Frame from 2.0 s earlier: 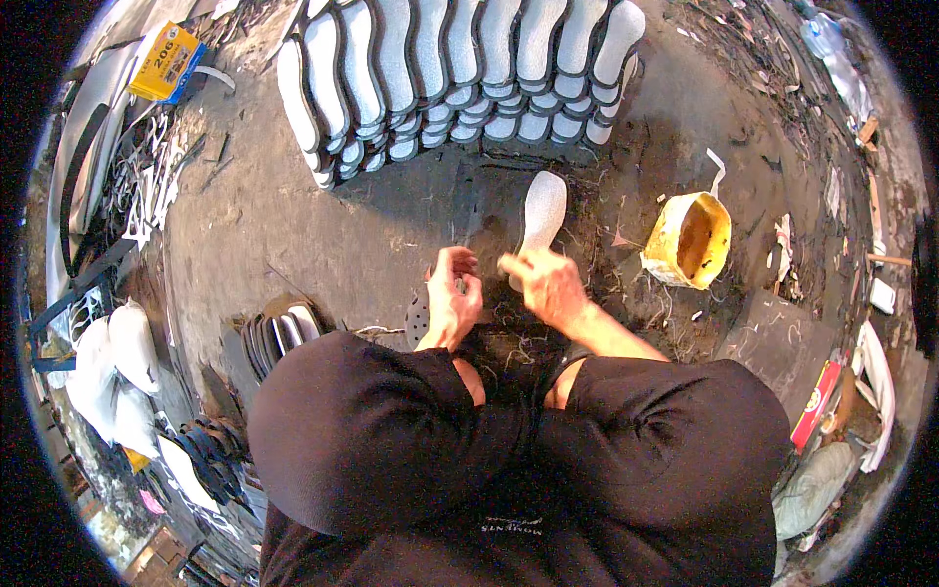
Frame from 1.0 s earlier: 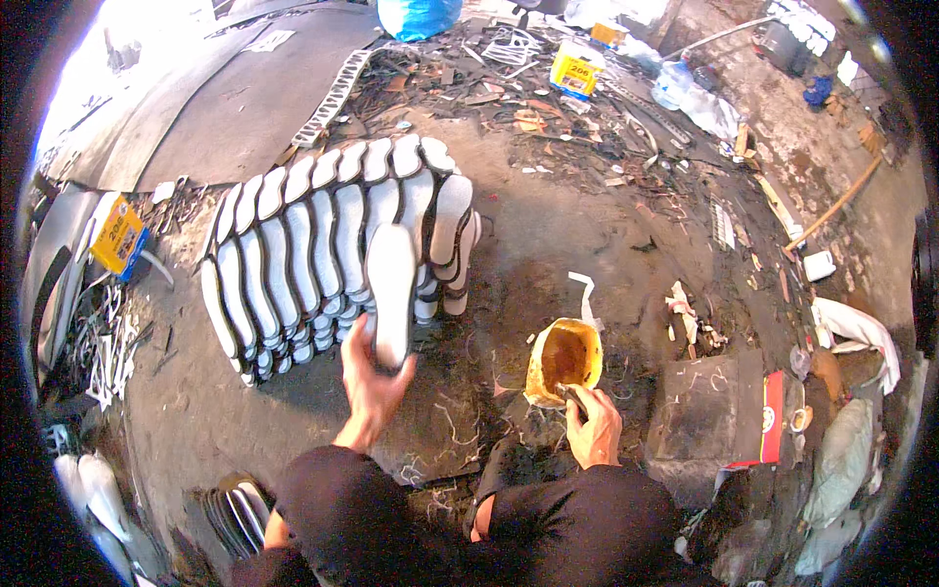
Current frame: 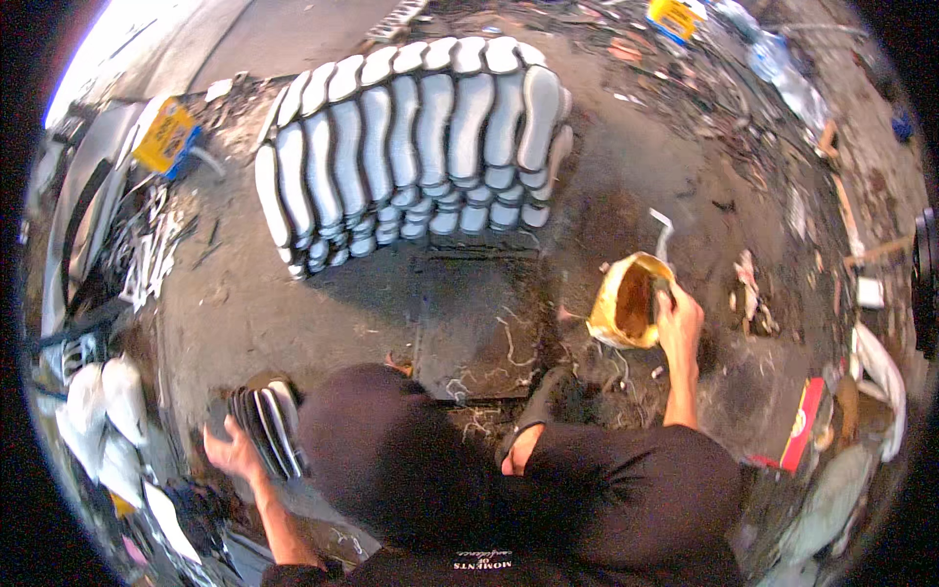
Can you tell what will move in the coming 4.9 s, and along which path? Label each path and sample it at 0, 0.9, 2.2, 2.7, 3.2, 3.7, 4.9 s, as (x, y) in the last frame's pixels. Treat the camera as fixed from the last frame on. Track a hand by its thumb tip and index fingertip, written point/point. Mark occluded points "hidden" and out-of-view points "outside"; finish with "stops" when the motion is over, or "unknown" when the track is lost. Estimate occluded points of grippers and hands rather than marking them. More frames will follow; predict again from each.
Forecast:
small dark glue brush: (660, 293) (669, 307) (460, 275) (451, 291) (478, 283) (465, 289) (437, 327)
white sole with black rim: hidden (234, 407) (466, 325) (460, 334) (465, 328) (462, 331) (466, 307)
left hand: (227, 418)/(203, 425) (266, 430)/(240, 419) (461, 392)/(455, 346) (457, 392)/(453, 351) (459, 394)/(455, 354) (457, 391)/(455, 353) (459, 374)/(446, 349)
right hand: (659, 294)/(669, 283) (689, 295)/(696, 284) (476, 275)/(461, 273) (470, 295)/(448, 293) (493, 287)/(474, 285) (477, 290)/(460, 284) (442, 331)/(428, 326)

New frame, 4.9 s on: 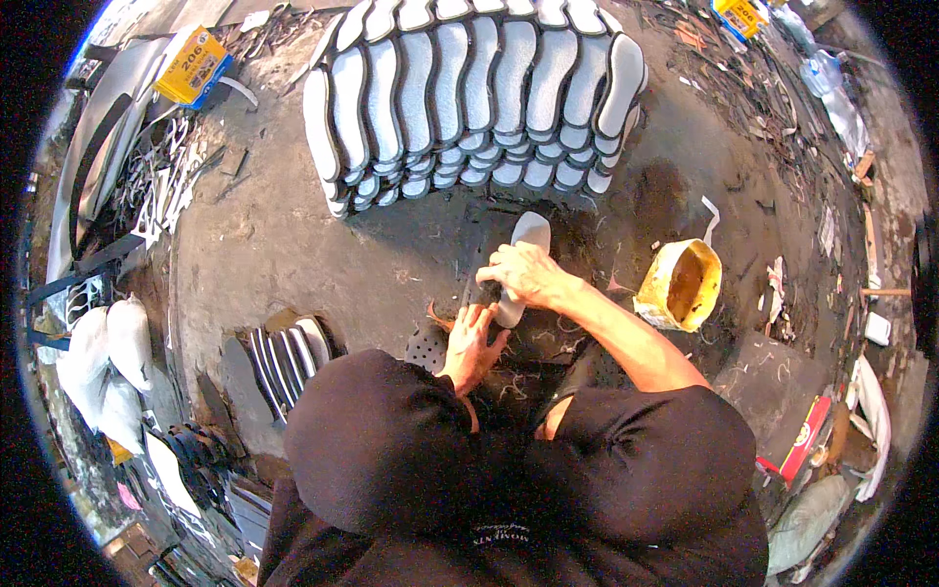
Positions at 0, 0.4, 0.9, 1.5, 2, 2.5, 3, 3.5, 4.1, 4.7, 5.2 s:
small dark glue brush: (490, 282) (504, 299) (704, 276) (692, 344) (713, 277) (682, 341) (597, 208) (515, 238) (557, 224) (546, 212) (526, 258)
white sole with black rim: (522, 264) (529, 263) (525, 269) (585, 76) stops
white sole with black rim: hidden hidden hidden hidden hidden (250, 358) (525, 277) (522, 289) (533, 267) stops
left hand: (505, 332)/(495, 305) (468, 316)/(462, 302) (523, 329)/(502, 280) (600, 132)/(563, 73) (273, 332)/(246, 340) (270, 371)/(252, 372) (530, 317)/(515, 277) (505, 352)/(509, 309) (517, 337)/(519, 293) (514, 333)/(505, 293) (504, 331)/(498, 298)
right hand: (496, 286)/(481, 279) (515, 307)/(500, 297) (703, 280)/(710, 261) (692, 345)/(697, 326) (712, 274)/(719, 260) (695, 340)/(701, 329) (604, 206)/(611, 194) (531, 242)/(514, 236) (572, 238)/(555, 225) (553, 217)/(546, 205) (537, 269)/(527, 256)

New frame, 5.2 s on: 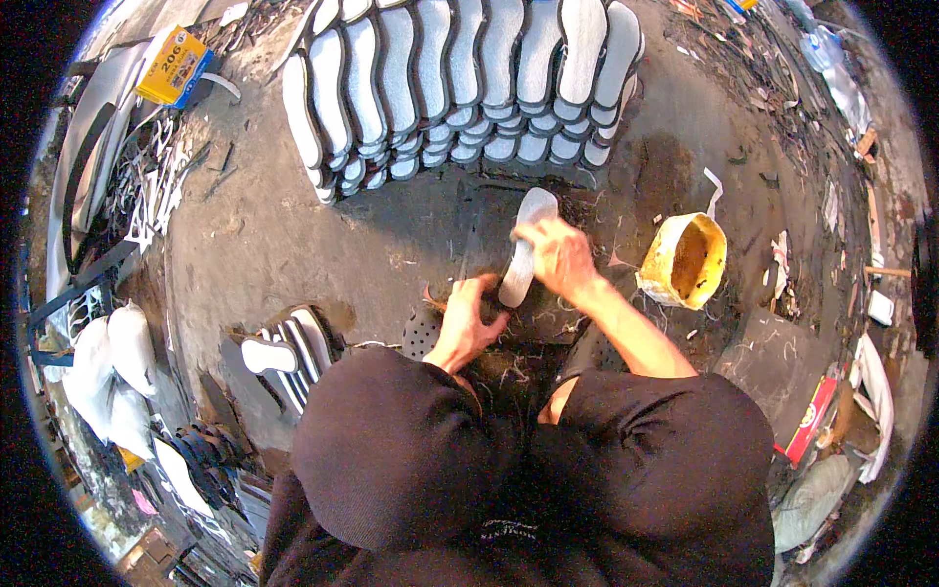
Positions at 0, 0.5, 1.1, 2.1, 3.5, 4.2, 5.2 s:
small dark glue brush: (519, 235) (697, 246) (653, 269) (618, 220) (554, 231) (556, 250) (492, 236)
white sole with black rim: (525, 248) (523, 246) (546, 18) (535, 33) stops
white sole with black rim: (270, 357) (270, 357) (270, 357) (265, 362) (522, 263) (534, 256) (523, 269)
left hand: (500, 311)/(493, 277) (521, 308)/(503, 253) (554, 84)/(504, 35) (300, 340)/(278, 326) (516, 336)/(521, 290) (519, 331)/(529, 281) (510, 319)/(504, 287)
right hand: (532, 245)/(521, 233) (693, 251)/(698, 233) (660, 274)/(657, 254) (620, 215)/(616, 199) (554, 230)/(555, 216) (571, 260)/(552, 245) (510, 228)/(494, 230)

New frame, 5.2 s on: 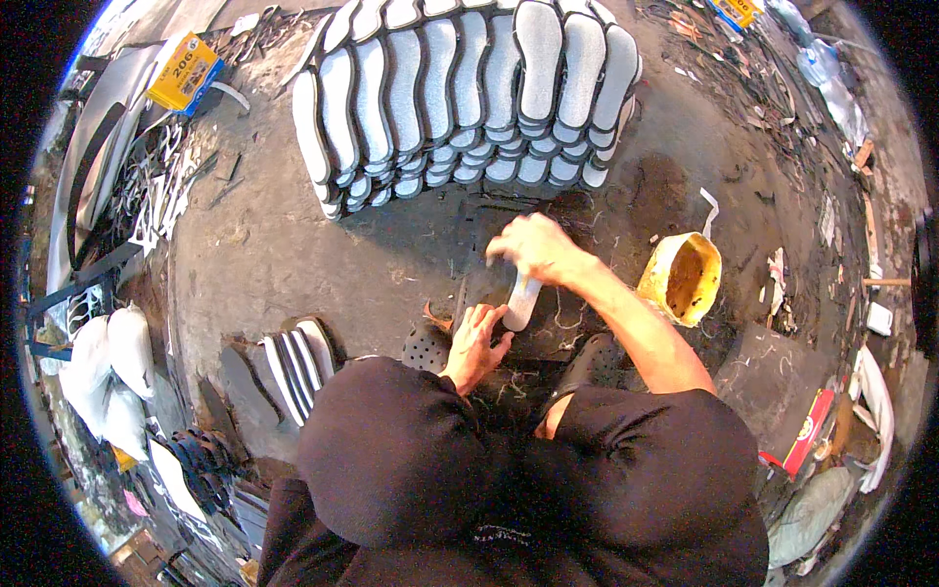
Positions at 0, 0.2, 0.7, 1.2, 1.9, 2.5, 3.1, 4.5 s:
small dark glue brush: (494, 255) (534, 223) (580, 267) (672, 318) (637, 270) (619, 182) (695, 247) (675, 247)
white sole with black rim: (524, 288) (528, 276) (528, 268) (528, 268) (512, 190) (557, 149) (525, 108) (575, 135)
left hand: (510, 337)/(505, 306) (507, 341)/(505, 307) (501, 319)/(481, 286) (524, 323)/(479, 270) (501, 278)/(469, 238) (540, 240)/(494, 179) (521, 200)/(474, 148) (558, 227)/(525, 172)
right hand: (512, 249)/(497, 250) (547, 226)/(531, 219) (591, 272)/(584, 258) (675, 320)/(682, 302) (636, 271)/(647, 257) (626, 192)/(622, 162) (697, 252)/(700, 232) (673, 249)/(673, 226)

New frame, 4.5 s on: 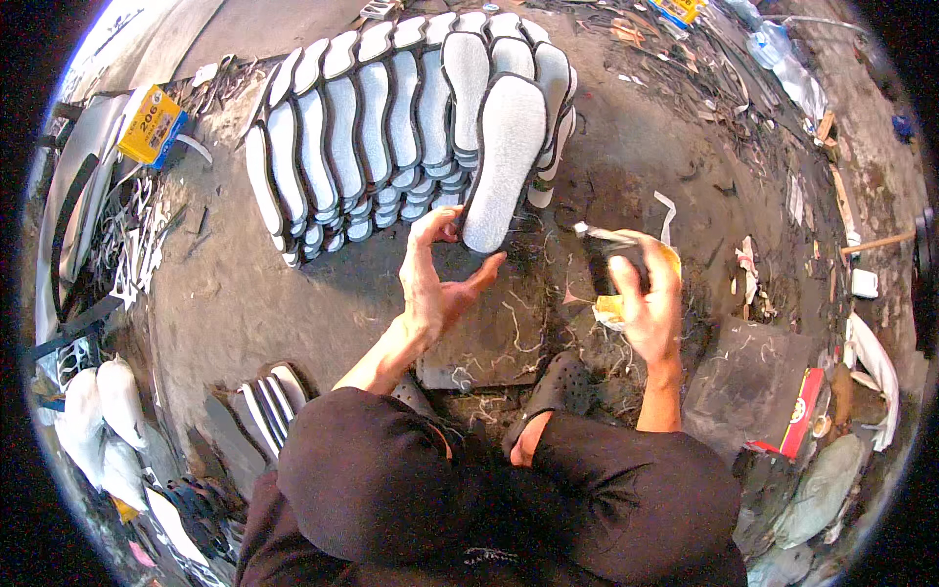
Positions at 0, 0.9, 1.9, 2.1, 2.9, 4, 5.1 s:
small dark glue brush: (613, 257) (655, 337) (684, 308) (660, 342) (503, 293) (504, 281) (460, 351)
white sole with black rim: (502, 161) (423, 98) (431, 100) stops
white sole with black rim: hidden hidden hidden (211, 423) (479, 315) (491, 300) (492, 292)
left hand: (495, 254)/(451, 207) (447, 163)/(412, 127) (251, 441)/(233, 452) (233, 431)/(218, 436) (480, 376)/(465, 334) (478, 368)/(473, 323) (418, 340)/(413, 319)
right hand: (611, 259)/(609, 236) (655, 340)/(656, 321) (693, 303)/(691, 302) (677, 337)/(683, 326) (497, 292)/(507, 279) (521, 293)/(503, 280) (477, 359)/(457, 348)

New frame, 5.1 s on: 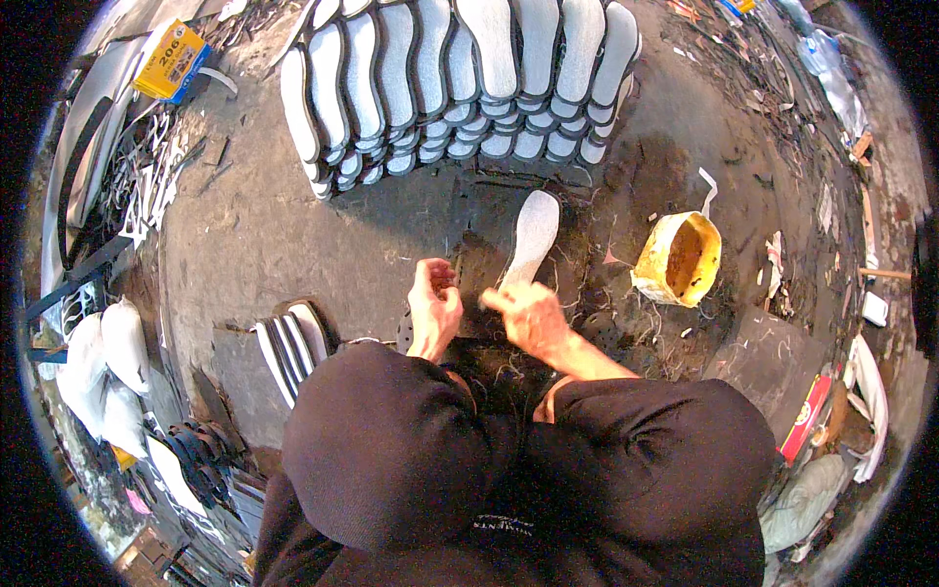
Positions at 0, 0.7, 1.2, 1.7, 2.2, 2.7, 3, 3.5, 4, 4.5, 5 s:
small dark glue brush: (490, 301) (677, 314) (694, 290) (692, 246) (689, 278) (518, 249) (510, 194) (525, 258) (504, 294) (482, 228) (486, 292)
white sole with black rim: (530, 242) (474, 155) (447, 46) stops
white sole with black rim: hidden hidden hidden hidden (332, 269) (502, 260) (504, 256) (503, 263) (516, 243) (507, 257) (516, 237)
left hand: (447, 285)/(444, 263) (481, 238)/(437, 187) (392, 167)/(348, 145) (235, 359)/(222, 363) (321, 274)/(303, 265) (501, 316)/(496, 281) (495, 331)/(498, 292) (495, 331)/(498, 290) (480, 313)/(483, 280) (496, 314)/(485, 279) (449, 292)/(442, 268)
right hand: (506, 310)/(488, 297) (678, 316)/(679, 296) (694, 293)/(701, 273) (700, 244)/(703, 239) (699, 275)/(696, 254) (520, 243)/(529, 235) (516, 203)/(506, 191) (544, 271)/(522, 256) (525, 304)/(505, 292) (496, 232)/(482, 230) (500, 300)/(483, 291)

